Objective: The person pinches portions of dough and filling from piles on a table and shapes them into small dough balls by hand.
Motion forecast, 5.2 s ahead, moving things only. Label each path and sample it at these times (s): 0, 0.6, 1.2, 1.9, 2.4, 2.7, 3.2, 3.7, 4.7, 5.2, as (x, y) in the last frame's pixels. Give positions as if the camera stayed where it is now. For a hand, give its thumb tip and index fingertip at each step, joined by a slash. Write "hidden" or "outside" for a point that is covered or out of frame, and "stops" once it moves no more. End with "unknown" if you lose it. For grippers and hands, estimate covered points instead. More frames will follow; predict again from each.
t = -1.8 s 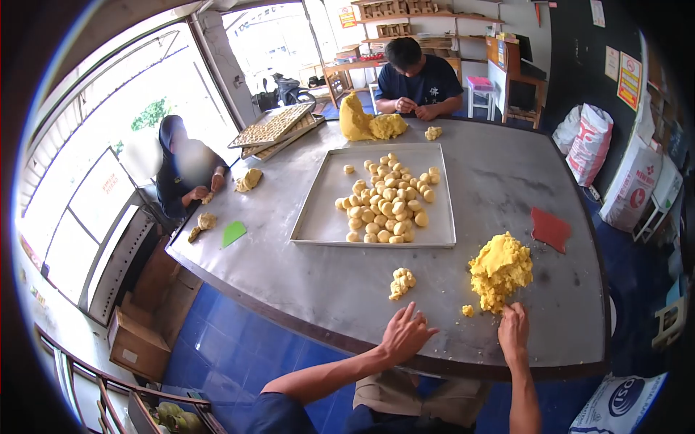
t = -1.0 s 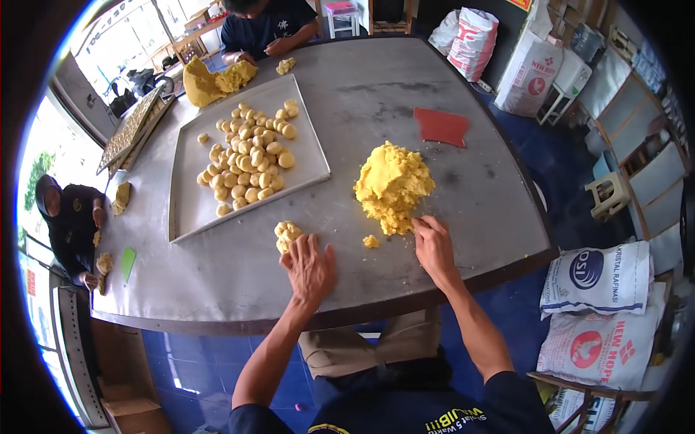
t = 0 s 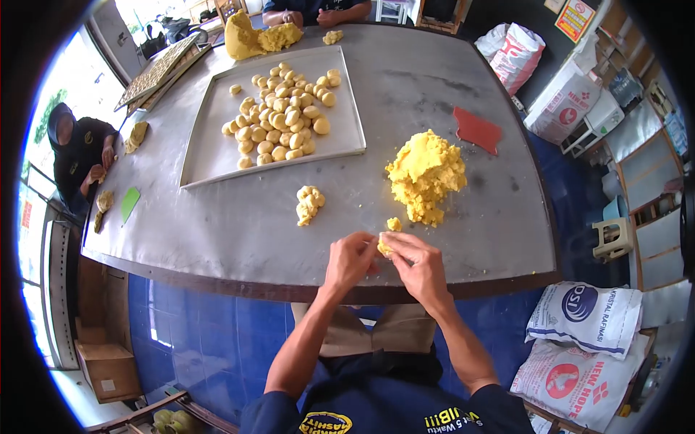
small pale dough piece: (384, 245) (368, 251) (367, 247) (366, 242) (359, 240) (355, 243) (341, 230) hidden hidden hidden
left hand: (377, 245)/(376, 244) (384, 254)/(374, 244) (373, 234)/(368, 249) (361, 231)/(371, 234) (356, 233)/(357, 225) (358, 193)/(351, 197) (340, 233)/(339, 205) (285, 192)/(286, 190) (328, 238)/(334, 225) (377, 215)/(365, 196)
right hand: (392, 252)/(384, 235) (377, 253)/(371, 228) (392, 235)/(383, 224) (431, 214)/(426, 203) (420, 222)/(432, 201) (418, 213)/(421, 201) (417, 225)/(426, 202) (421, 240)/(416, 226) (442, 232)/(447, 205) (442, 228)/(444, 209)

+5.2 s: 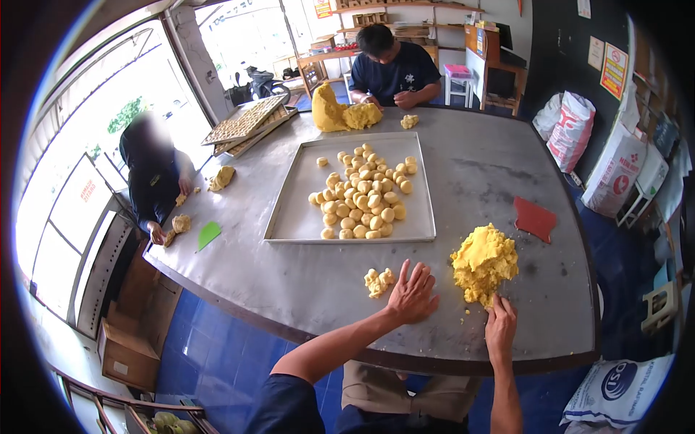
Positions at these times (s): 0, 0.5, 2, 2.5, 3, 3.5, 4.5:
small pale dough piece: hidden hidden (434, 319) (430, 331) (414, 313) (413, 316) hidden
left hand: (438, 296)/(430, 279) (423, 292)/(421, 285) (438, 330)/(433, 315) (443, 326)/(436, 320) (418, 314)/(421, 313) (412, 310)/(410, 306) (376, 275)/(382, 261)
right hand: (492, 311)/(495, 295) (505, 322)/(508, 300) (437, 325)/(434, 317) (436, 321)/(439, 300) (484, 311)/(484, 302) (497, 308)/(496, 295) (474, 300)/(483, 280)

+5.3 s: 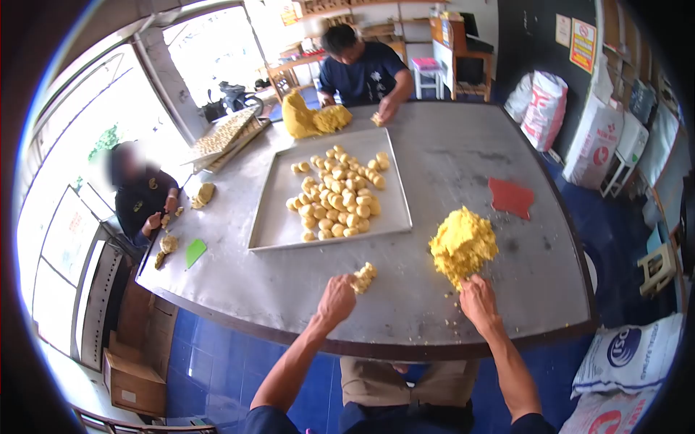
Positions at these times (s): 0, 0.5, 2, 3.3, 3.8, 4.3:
small pale dough piece: hidden hidden (397, 313) (400, 302) (425, 300) (412, 310)
left hand: (351, 288)/(353, 283) (403, 308)/(397, 294) (392, 307)/(388, 302) (397, 297)/(395, 296) (424, 302)/(421, 300) (423, 313)/(417, 301)
right hand: (465, 292)/(463, 282) (469, 304)/(469, 284) (471, 292)/(469, 279) (465, 312)/(460, 298) (429, 309)/(424, 295) (413, 315)/(408, 303)

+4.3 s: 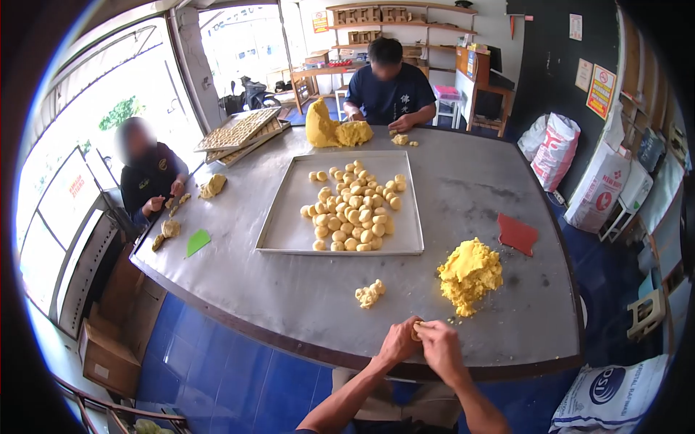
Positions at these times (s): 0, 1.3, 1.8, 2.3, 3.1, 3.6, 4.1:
small pale dough piece: (417, 330) hidden (398, 329) hidden hidden hidden hidden
left hand: (426, 333)/(422, 321) (404, 323)/(404, 315) (413, 292)/(406, 291) (350, 299)/(359, 277) (362, 292)/(360, 290) (381, 324)/(384, 314) (415, 299)/(409, 290)
right hand: (420, 334)/(417, 322) (469, 319)/(463, 307) (464, 327)/(463, 312) (454, 328)/(451, 317) (468, 326)/(466, 315) (472, 333)/(473, 315) (476, 325)/(478, 308)

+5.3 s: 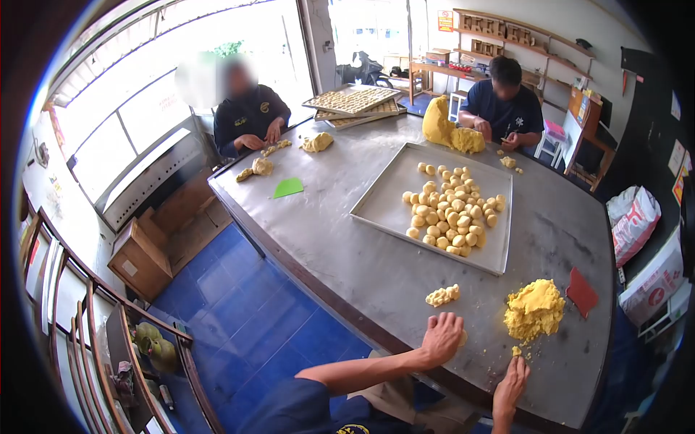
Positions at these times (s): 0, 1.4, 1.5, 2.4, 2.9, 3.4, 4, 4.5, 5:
small pale dough piece: (463, 337) (489, 349) (487, 347) (463, 336) hidden hidden hidden hidden hidden
left hand: (453, 336)/(457, 327) (480, 361)/(482, 350) (485, 355)/(483, 347) (466, 332)/(466, 327) (484, 314)/(479, 307) (441, 289)/(442, 265) (436, 293)/(433, 287) (440, 287)/(440, 285) (444, 333)/(451, 323)
right hand: (509, 374)/(516, 356) (474, 356)/(485, 335) (486, 351)/(496, 332) (523, 345)/(529, 336) (534, 323)/(560, 304) (534, 321)/(547, 308) (499, 344)/(530, 328) (512, 349)/(527, 329) (515, 352)/(531, 336)

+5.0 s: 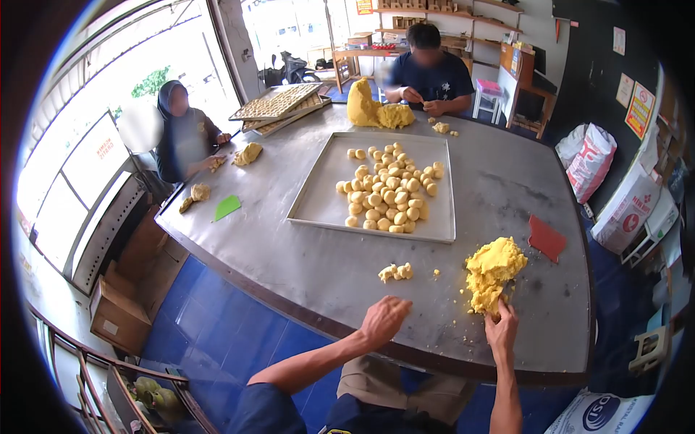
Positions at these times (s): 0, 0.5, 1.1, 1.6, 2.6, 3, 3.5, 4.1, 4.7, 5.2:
small pale dough piece: hidden hidden hidden (411, 314) (404, 302) (403, 300) (452, 314) (437, 319) (435, 327) (421, 301)
left hand: (404, 314)/(409, 303) (432, 293)/(426, 275) (423, 296)/(421, 286) (406, 310)/(405, 304) (402, 302)/(401, 297) (402, 302)/(398, 293) (447, 317)/(451, 311) (439, 332)/(436, 318) (443, 331)/(441, 321) (426, 303)/(428, 307)
right hand: (487, 316)/(500, 295) (495, 316)/(505, 296) (495, 324)/(505, 306) (501, 318)/(502, 308) (490, 339)/(485, 325) (456, 340)/(443, 322) (452, 327)/(456, 311) (434, 327)/(432, 320) (440, 323)/(445, 303) (492, 315)/(499, 302)

